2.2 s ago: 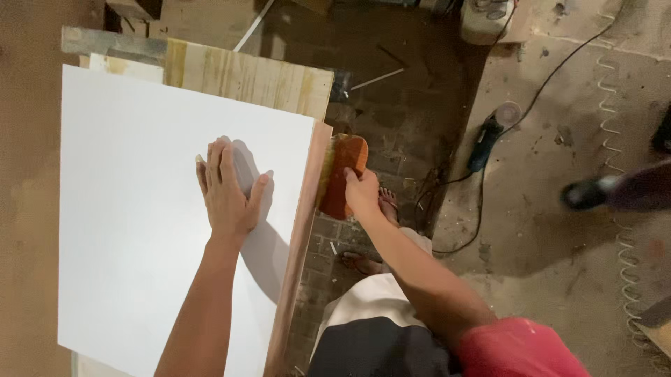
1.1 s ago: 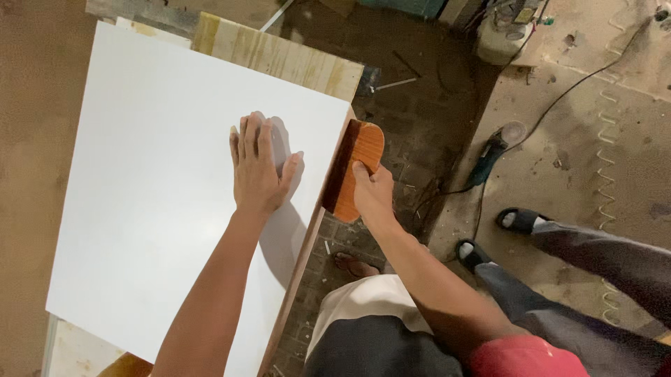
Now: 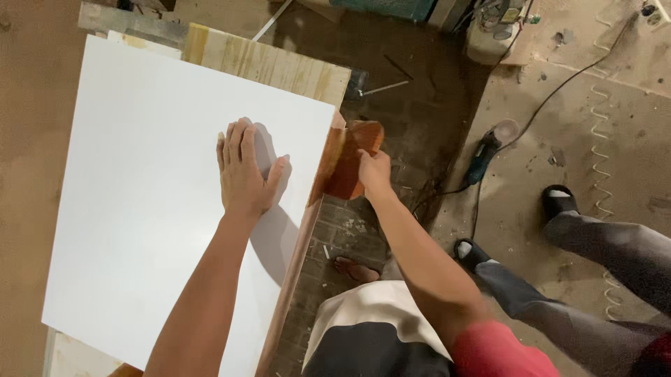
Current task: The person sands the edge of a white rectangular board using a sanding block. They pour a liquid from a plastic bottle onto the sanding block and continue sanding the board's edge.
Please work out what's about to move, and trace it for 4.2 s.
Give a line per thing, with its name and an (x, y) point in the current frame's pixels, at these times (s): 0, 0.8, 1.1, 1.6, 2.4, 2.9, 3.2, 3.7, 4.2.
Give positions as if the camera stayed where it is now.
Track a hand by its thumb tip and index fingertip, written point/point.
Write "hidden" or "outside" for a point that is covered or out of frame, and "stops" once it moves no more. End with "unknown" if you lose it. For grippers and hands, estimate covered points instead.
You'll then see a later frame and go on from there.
orange-brown flat sanding block: (353, 159) (351, 147) (384, 113) (355, 153) stops
right hand: (359, 152)/(367, 149) (355, 140)/(350, 137) (390, 111)/(405, 112) (357, 143)/(369, 145) (360, 146)/(363, 145) (358, 147)/(359, 143) (359, 146)/(362, 143) stops

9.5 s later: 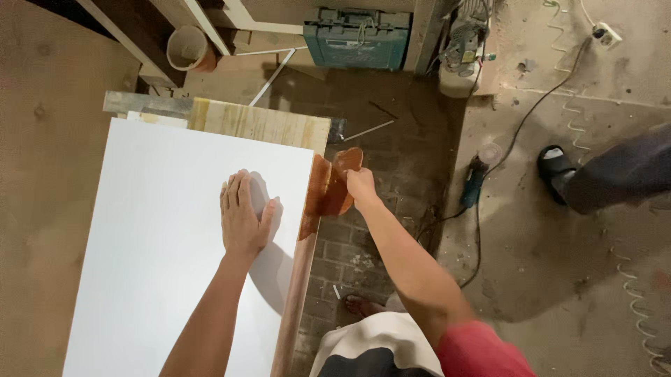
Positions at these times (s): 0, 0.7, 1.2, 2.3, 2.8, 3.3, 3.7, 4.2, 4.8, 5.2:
orange-brown flat sanding block: (341, 182) (342, 191) (336, 191) (337, 250) (331, 236) (330, 231) (308, 243) (331, 268) (327, 252) (317, 272)
left hand: (274, 201)/(248, 177) (275, 200)/(249, 176) (278, 199)/(251, 175) (269, 291)/(244, 267) stops
right hand: (346, 175)/(347, 174) (343, 184)/(348, 184) (331, 181)/(350, 182) (330, 242)/(349, 237) (334, 233)/(337, 227) (331, 229)/(339, 221) (310, 249)/(322, 229) (326, 265)/(344, 257) (330, 250)/(334, 241) (316, 272)/(319, 264)

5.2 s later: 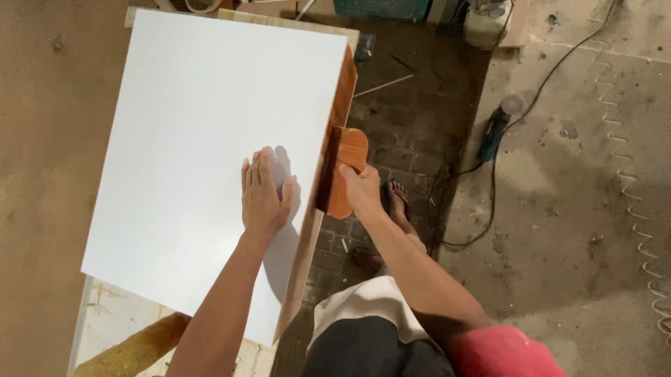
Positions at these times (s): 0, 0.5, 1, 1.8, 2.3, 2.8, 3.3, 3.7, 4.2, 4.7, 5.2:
orange-brown flat sanding block: (342, 172) (367, 186) (342, 198) (332, 208) (342, 227) (338, 221) (328, 229) (345, 218) (327, 250) (325, 249) (305, 288)
left hand: (293, 178)/(269, 151) (285, 179)/(267, 153) (285, 180)/(267, 153) (270, 178)/(265, 153) (270, 184)/(263, 161) (247, 234)/(238, 213) (252, 230)/(243, 208) (252, 233)/(241, 212) stops
right hand: (341, 169)/(343, 167) (371, 181)/(376, 192) (341, 194)/(344, 190) (333, 204)/(338, 203) (341, 224)/(347, 225) (342, 218)/(349, 216) (333, 229)/(330, 226) (350, 219)/(363, 203) (332, 248)/(335, 241) (330, 248)/(328, 244) (310, 287)/(313, 283)

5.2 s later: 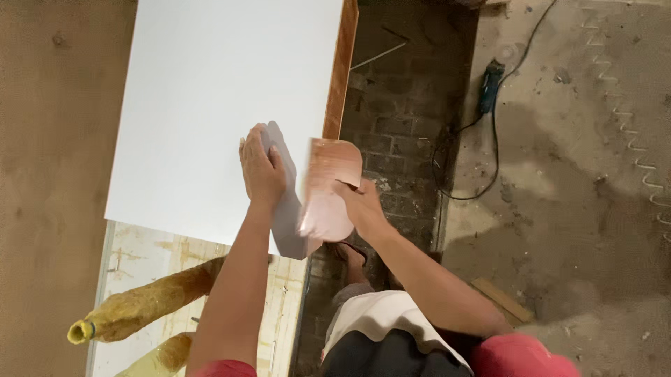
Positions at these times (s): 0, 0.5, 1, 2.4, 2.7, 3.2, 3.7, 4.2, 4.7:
orange-brown flat sanding block: (330, 190) (346, 210) (345, 201) (353, 219) (340, 222) (340, 220) (333, 234) (348, 240) (340, 241)
right hand: (336, 185)/(337, 188) (347, 204)/(350, 202) (349, 196)/(347, 198) (353, 212)/(355, 223) (344, 217)/(343, 214) (341, 218)/(340, 218) (327, 230)/(335, 229) (346, 234)/(346, 235) (341, 238)/(341, 240)

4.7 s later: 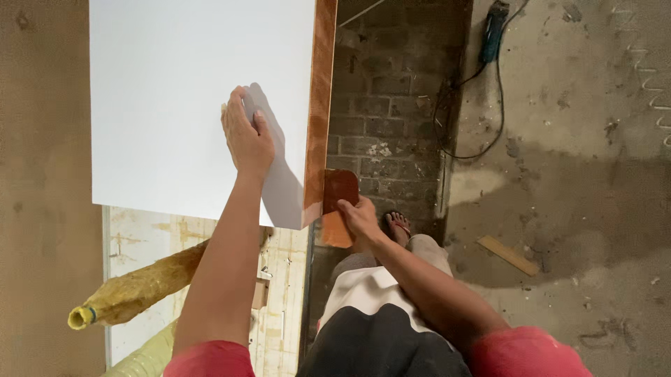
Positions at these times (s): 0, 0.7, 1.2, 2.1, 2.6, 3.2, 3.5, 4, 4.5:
orange-brown flat sanding block: (339, 207) (331, 223) (370, 191) (414, 208) (429, 227) (385, 281) (381, 284) (385, 301) (392, 307)
crusty plastic bottle of amber liquid: (150, 283) (150, 283) (150, 283) (140, 289) (68, 352) outside outside outside outside
left hand: (256, 114)/(241, 92) (257, 112)/(243, 92) (257, 159)/(233, 137) (159, 265)/(131, 290) (134, 322)/(103, 314) (222, 375)/(220, 309) (217, 373)/(224, 308) outside/(208, 332) outside/(206, 312)
right hand: (340, 204)/(340, 206) (331, 220)/(330, 223) (376, 191)/(376, 196) (424, 209)/(444, 200) (445, 220)/(438, 209) (379, 272)/(383, 262) (375, 276)/(373, 263) (376, 295)/(372, 279) (383, 299)/(382, 287)

